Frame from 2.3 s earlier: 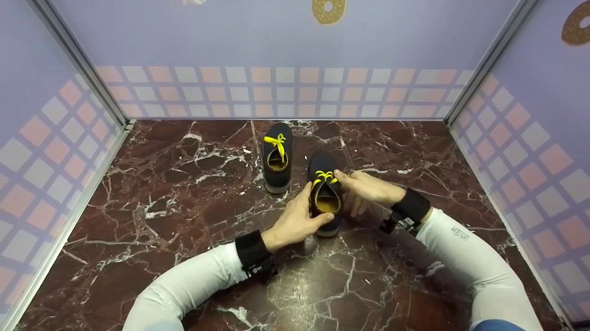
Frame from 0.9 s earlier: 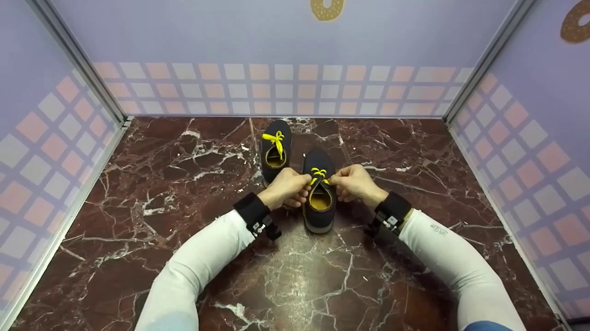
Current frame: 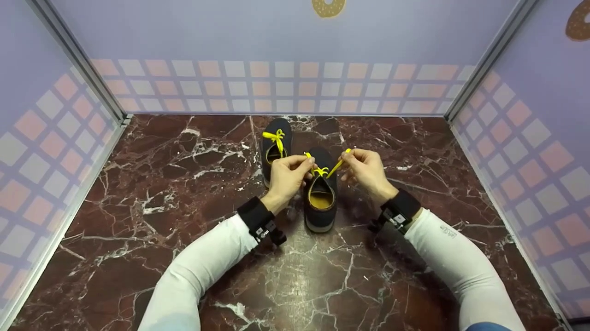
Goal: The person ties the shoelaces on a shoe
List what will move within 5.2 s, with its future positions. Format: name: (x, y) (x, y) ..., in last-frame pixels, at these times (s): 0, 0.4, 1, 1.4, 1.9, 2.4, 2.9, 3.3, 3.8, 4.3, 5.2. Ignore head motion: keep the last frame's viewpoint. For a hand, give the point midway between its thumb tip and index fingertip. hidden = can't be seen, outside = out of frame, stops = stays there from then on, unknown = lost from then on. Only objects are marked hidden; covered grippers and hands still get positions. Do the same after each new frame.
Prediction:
left hand: (313, 158) (309, 157) (311, 154) (316, 151) (327, 150) (328, 159) (325, 156) (321, 154) stops
right hand: (338, 154) (341, 152) (340, 147) (333, 143) (321, 144) (319, 142) (323, 145) (328, 151) (326, 168) (324, 163) (321, 154)

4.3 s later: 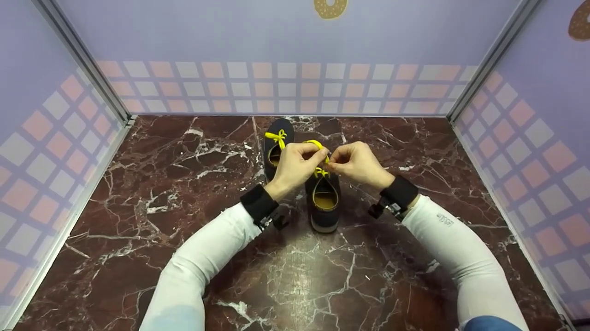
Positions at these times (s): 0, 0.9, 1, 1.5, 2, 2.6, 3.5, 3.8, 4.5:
yellow shoelace: (324, 165) (324, 162) (324, 161) (325, 161) (323, 164) (324, 169) (322, 176) stops
left hand: (323, 151) (322, 150) (321, 149) (316, 150) (307, 157) (294, 159) (275, 174) (283, 164) (308, 179)
right hand: (326, 163) (323, 154) (325, 150) (339, 141) (348, 142) (361, 148) (367, 170) (358, 170) (333, 176)

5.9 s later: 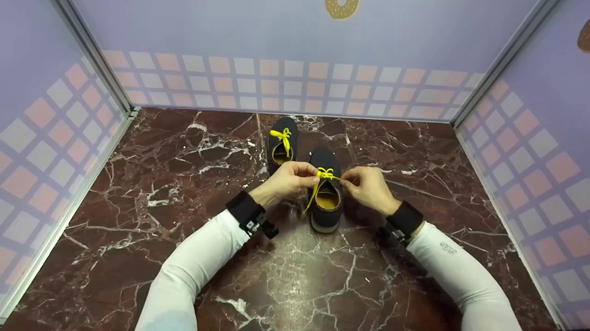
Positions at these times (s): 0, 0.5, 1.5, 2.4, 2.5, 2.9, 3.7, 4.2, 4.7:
left hand: (316, 177) (322, 168) (322, 165) (324, 165) (323, 165) (324, 166) (323, 165) (322, 166) (310, 158)
right hand: (337, 178) (338, 178) (341, 166) (325, 151) (322, 149) (309, 150) (314, 151) (321, 164) (322, 165)

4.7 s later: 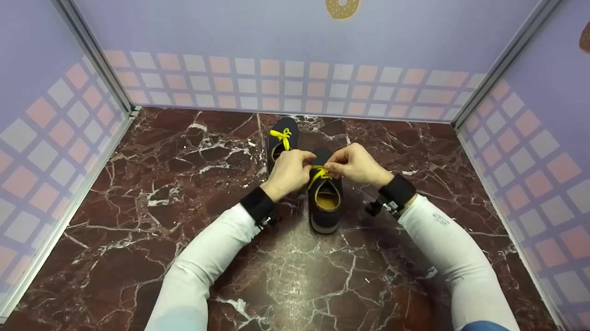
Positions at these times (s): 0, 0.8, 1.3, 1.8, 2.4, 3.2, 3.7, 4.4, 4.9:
yellow shoelace: (322, 173) (321, 172) (321, 176) (329, 184) (340, 187) (331, 177) (332, 178) (326, 174) (328, 174)
left hand: (310, 158) (303, 165) (310, 176) (326, 181) (337, 188) (323, 166) stops
right hand: (322, 165) (322, 167) (321, 166) (320, 165) (323, 165) (323, 164) (322, 164) (323, 175) (329, 175)

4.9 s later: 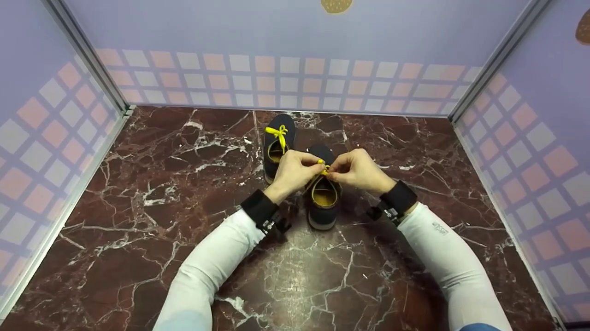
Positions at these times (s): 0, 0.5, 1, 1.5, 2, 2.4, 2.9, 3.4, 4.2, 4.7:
left hand: (320, 162) (321, 161) (322, 162) (322, 162) (321, 164) (321, 165) (319, 166) (316, 165) (304, 171) (307, 161)
right hand: (325, 172) (320, 163) (317, 165) (321, 169) (323, 167) (323, 168) (325, 165) (332, 161) (339, 169) (336, 171)

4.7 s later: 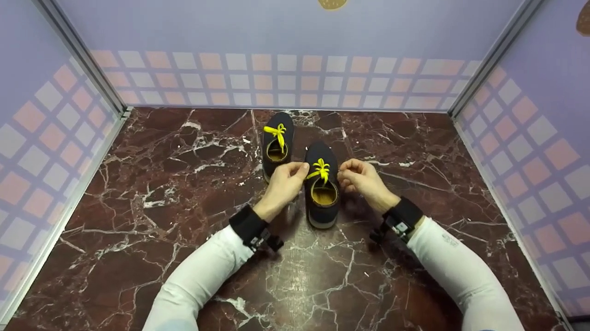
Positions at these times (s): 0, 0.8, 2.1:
dark sneaker with yellow insole: (322, 185) (323, 184) (322, 153)
yellow shoelace: (321, 170) (322, 167) (322, 137)
left hand: (306, 160) (313, 167) (315, 139)
right hand: (336, 169) (331, 170) (325, 140)

